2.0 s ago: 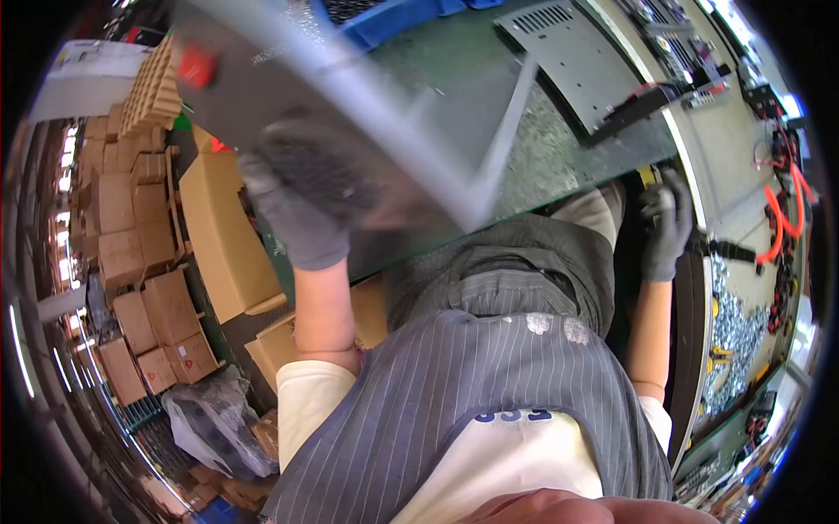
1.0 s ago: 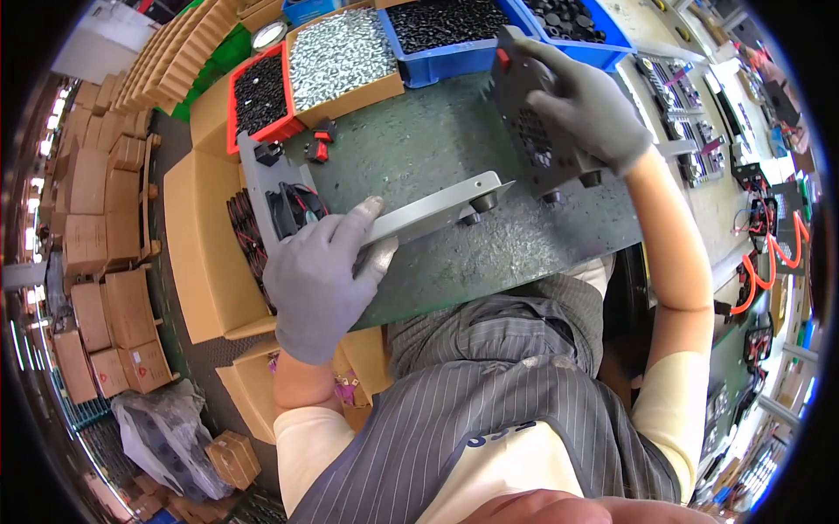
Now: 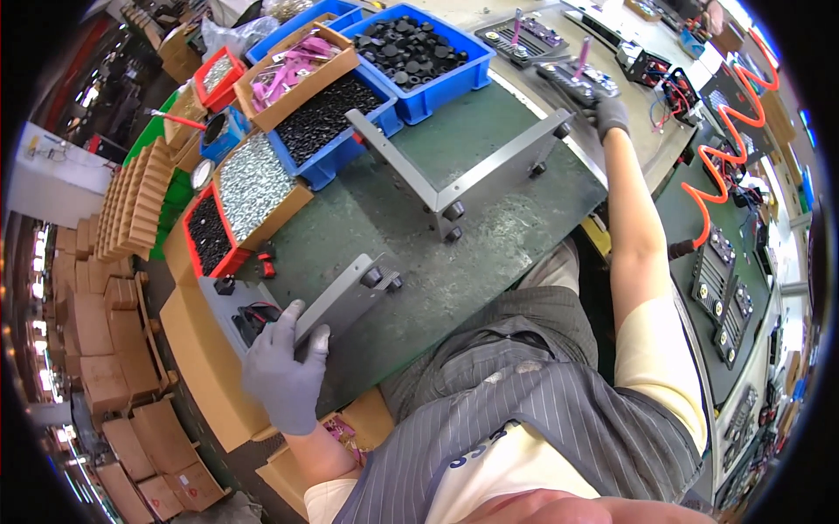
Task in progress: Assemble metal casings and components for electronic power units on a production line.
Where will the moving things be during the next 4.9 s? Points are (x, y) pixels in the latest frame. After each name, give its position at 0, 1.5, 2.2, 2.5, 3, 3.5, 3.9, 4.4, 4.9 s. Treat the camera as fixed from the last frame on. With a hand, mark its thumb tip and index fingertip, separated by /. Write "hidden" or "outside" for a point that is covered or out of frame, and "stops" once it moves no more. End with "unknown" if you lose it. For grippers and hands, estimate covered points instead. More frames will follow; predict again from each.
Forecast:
gray metal casing with fan: (312, 321) (326, 307) (316, 313) stops
gray metal casing with fan: (465, 177) (465, 177) (469, 189) (461, 198) (470, 184) (470, 190) stops
black front panel with purple circuit board: (577, 83) (359, 216) (328, 202) stops
black front panel with purple circuit board: (522, 39) (522, 39) (516, 33) (526, 47) (517, 90) (486, 96) (498, 103) stops
handful of small black screws: hidden hidden hidden hidden hidden hidden hidden (218, 233) (202, 243)
left hand: (325, 329)/(296, 305) (349, 271)/(342, 208) (463, 222)/(450, 191) (468, 219)/(449, 203) (472, 211)/(446, 193) (474, 207)/(460, 174) (184, 240)/(185, 230) (229, 228)/(223, 223) (194, 229)/(201, 221)
right hand: (598, 90)/(594, 100) (582, 32)/(581, 35) (523, 52)/(535, 53) (545, 47)/(545, 52) (543, 105)/(525, 61) (534, 103)/(502, 70) (606, 185)/(585, 172) (596, 284)/(582, 284) (675, 227)/(672, 232)

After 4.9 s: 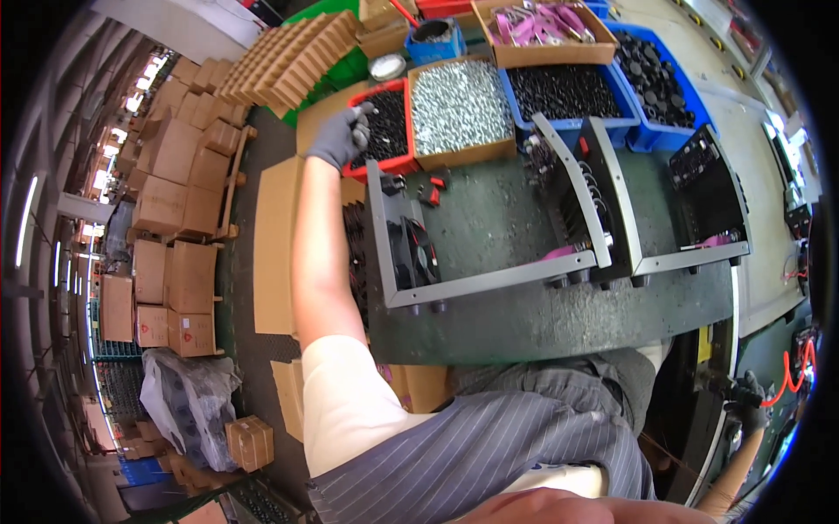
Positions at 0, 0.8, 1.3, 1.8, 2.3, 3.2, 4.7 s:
pneumatic screwdriver with orange hose: (728, 389) (727, 434) (676, 390) (704, 394) (705, 398) (726, 371) (734, 356)
handful of small black screws: (363, 127) (460, 183) (634, 312) (672, 299) (676, 310) hidden hidden
left hand: (361, 110)/(373, 106) (463, 152)/(490, 127) (650, 296)/(660, 296) (676, 280)/(683, 293) (685, 295)/(685, 304) (722, 325)/(715, 304) (696, 264)/(695, 239)
right hand: (749, 381)/(744, 383) (721, 447)/(725, 415) (671, 408)/(651, 382) (678, 427)/(665, 380) (673, 432)/(665, 377) (700, 394)/(700, 350) (722, 377)/(708, 348)

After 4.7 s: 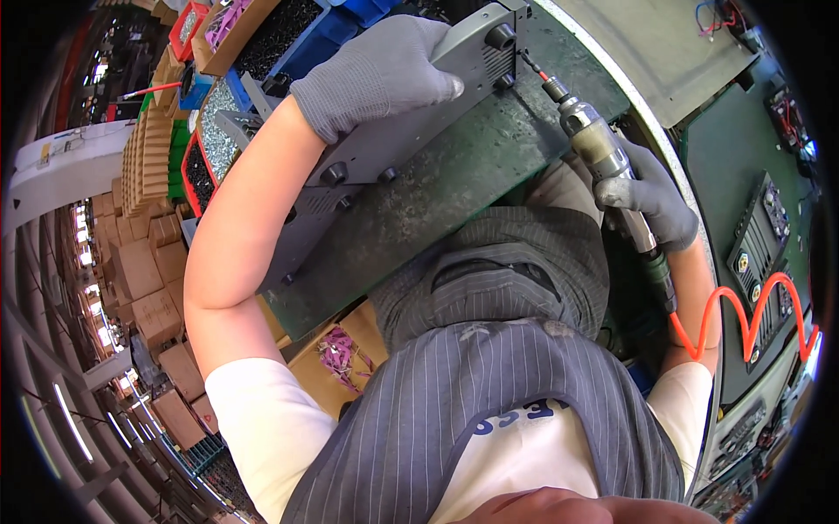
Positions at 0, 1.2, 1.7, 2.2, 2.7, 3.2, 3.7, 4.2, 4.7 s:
gray metal casing with fan: (413, 111) (411, 112) (411, 112) (411, 112) (411, 112) (411, 112) (447, 102) (444, 103) (394, 107)
pneumatic screwdriver with orange hose: (603, 157) (601, 216) (576, 230) (567, 249) (565, 259) (573, 260) (606, 188) (611, 180) (595, 232)
handful of small black screws: hidden hidden (465, 161) (460, 162) (478, 160) (486, 169) hidden hidden hidden
left hand: (456, 83)/(453, 57) (449, 68)/(426, 65) (472, 137)/(495, 129) (459, 141)/(477, 133) (469, 151)/(493, 135) (494, 155)/(512, 156) (483, 33)/(466, 31) (487, 31)/(450, 40) (479, 152)/(506, 142)
right hand: (612, 195)/(583, 162) (592, 259)/(584, 202) (567, 261)/(566, 222) (566, 307)/(553, 231) (566, 323)/(554, 248) (572, 321)/(569, 248) (605, 246)/(590, 194) (607, 221)/(598, 196) (593, 300)/(583, 213)

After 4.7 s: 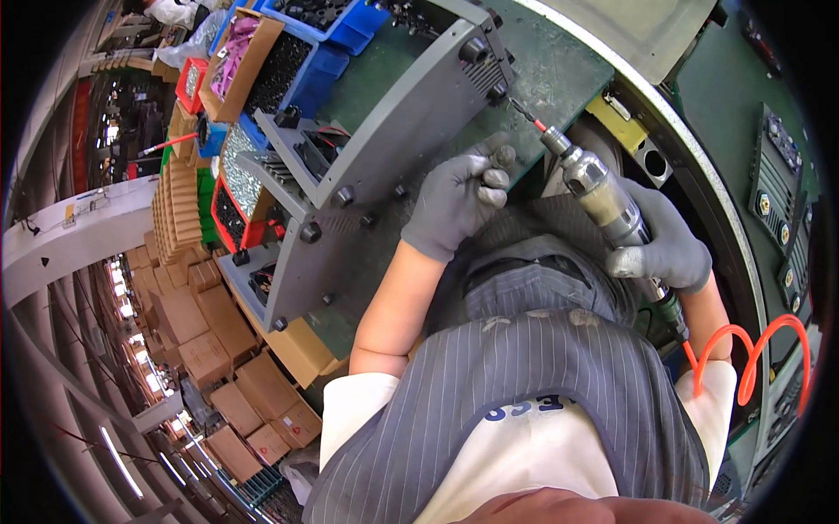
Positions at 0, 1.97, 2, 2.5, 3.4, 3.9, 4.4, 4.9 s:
gray metal casing with fan: (400, 124) (409, 144) (409, 144) (406, 148) (457, 77) (448, 90) stops
pneumatic screwdriver with orange hose: (606, 203) hidden hidden (589, 160) (591, 193) (585, 195) (524, 254) (501, 265)
handful of small black screws: hidden hidden hidden hidden hidden (455, 198) (422, 205) (407, 224)
left hand: (486, 152)/(510, 137) (453, 106)/(433, 105) (451, 105)/(432, 107) (451, 105)/(442, 115) (479, 41)/(436, 25) (448, 184)/(473, 168) (404, 199)/(427, 187) (390, 213)/(414, 205)

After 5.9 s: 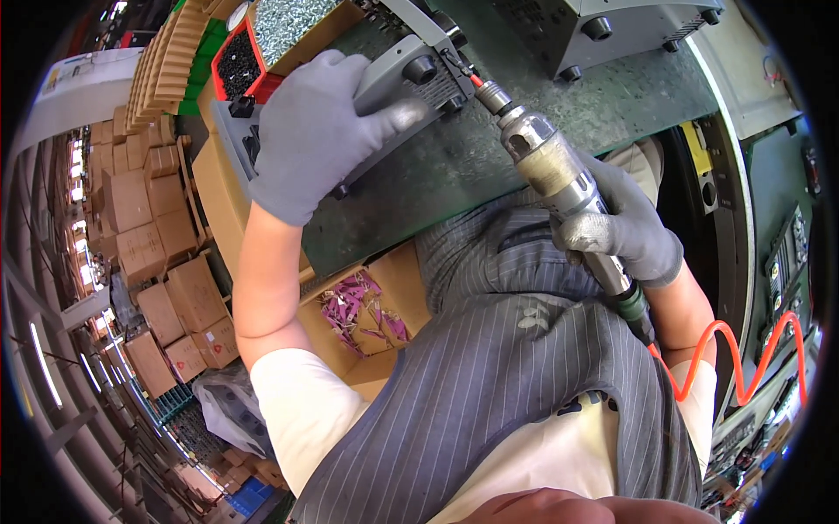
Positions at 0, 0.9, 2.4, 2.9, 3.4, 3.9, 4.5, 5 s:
gray metal casing with fan: (367, 131) (413, 116) (399, 104) (399, 104) (388, 134) (387, 133) (391, 110) (391, 110)
pneumatic screwdriver with orange hose: (557, 177) (638, 183) (617, 201) (626, 181) (608, 150) (606, 151) (619, 196) (606, 209)
handful of small black screws: hidden hidden (498, 112) hidden hidden hidden (481, 131) (485, 120)
left hand: (403, 97)/(357, 70) (448, 80)/(411, 56) (488, 93)/(515, 100) (542, 153)/(527, 141) (462, 85)/(437, 60) (453, 78)/(432, 51) (474, 119)/(506, 109) (472, 112)/(496, 111)
right hand: (568, 240)/(539, 174) (631, 247)/(596, 165) (612, 270)/(586, 192) (610, 241)/(590, 184) (603, 200)/(577, 164) (589, 201)/(576, 150) (607, 254)/(592, 186) (595, 270)/(573, 201)

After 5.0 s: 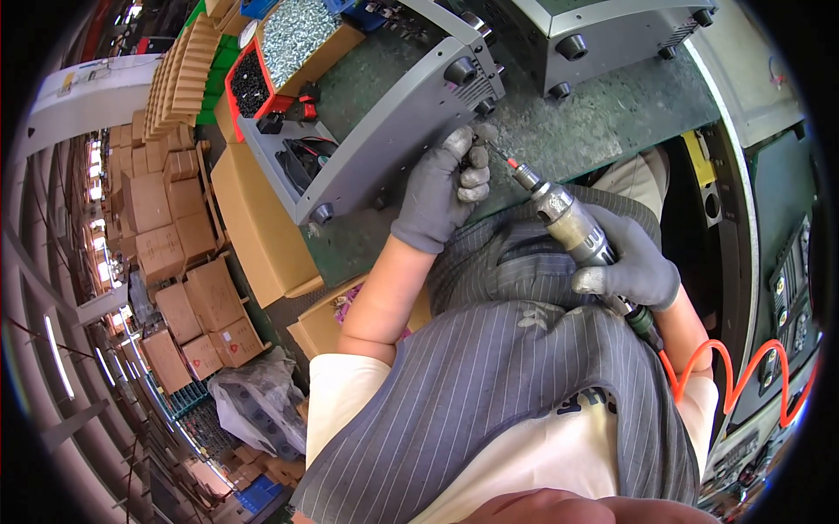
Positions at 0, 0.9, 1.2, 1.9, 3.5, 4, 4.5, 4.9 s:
gray metal casing with fan: (387, 134) (387, 134) (387, 141) (393, 141) (386, 127) (309, 49) outside hidden
gray metal casing with fan: (616, 39) (616, 39) (616, 39) (616, 39) (588, 29) outside hidden hidden
black front panel with purple circuit board: (439, 26) (439, 26) (439, 26) (439, 26) (360, 41) (408, 76) (491, 51) outside
black front panel with purple circuit board: hidden hidden hidden hidden outside (706, 28) (726, 63) (729, 51)
pneumatic screwdriver with orange hose: (579, 233) (583, 187) (570, 182) (588, 195) (749, 225) stops
left hand: (465, 134)/(488, 132) (399, 41)/(407, 45) (470, 89)/(489, 76) (285, 1)/(306, 2) (213, 220)/(234, 181) (247, 134)/(269, 89) (243, 75)/(270, 20) unknown
right hand: (579, 289)/(564, 219) (575, 231)/(585, 145) (562, 222)/(573, 142) (585, 248)/(592, 160) (699, 98)/(693, 33) unknown

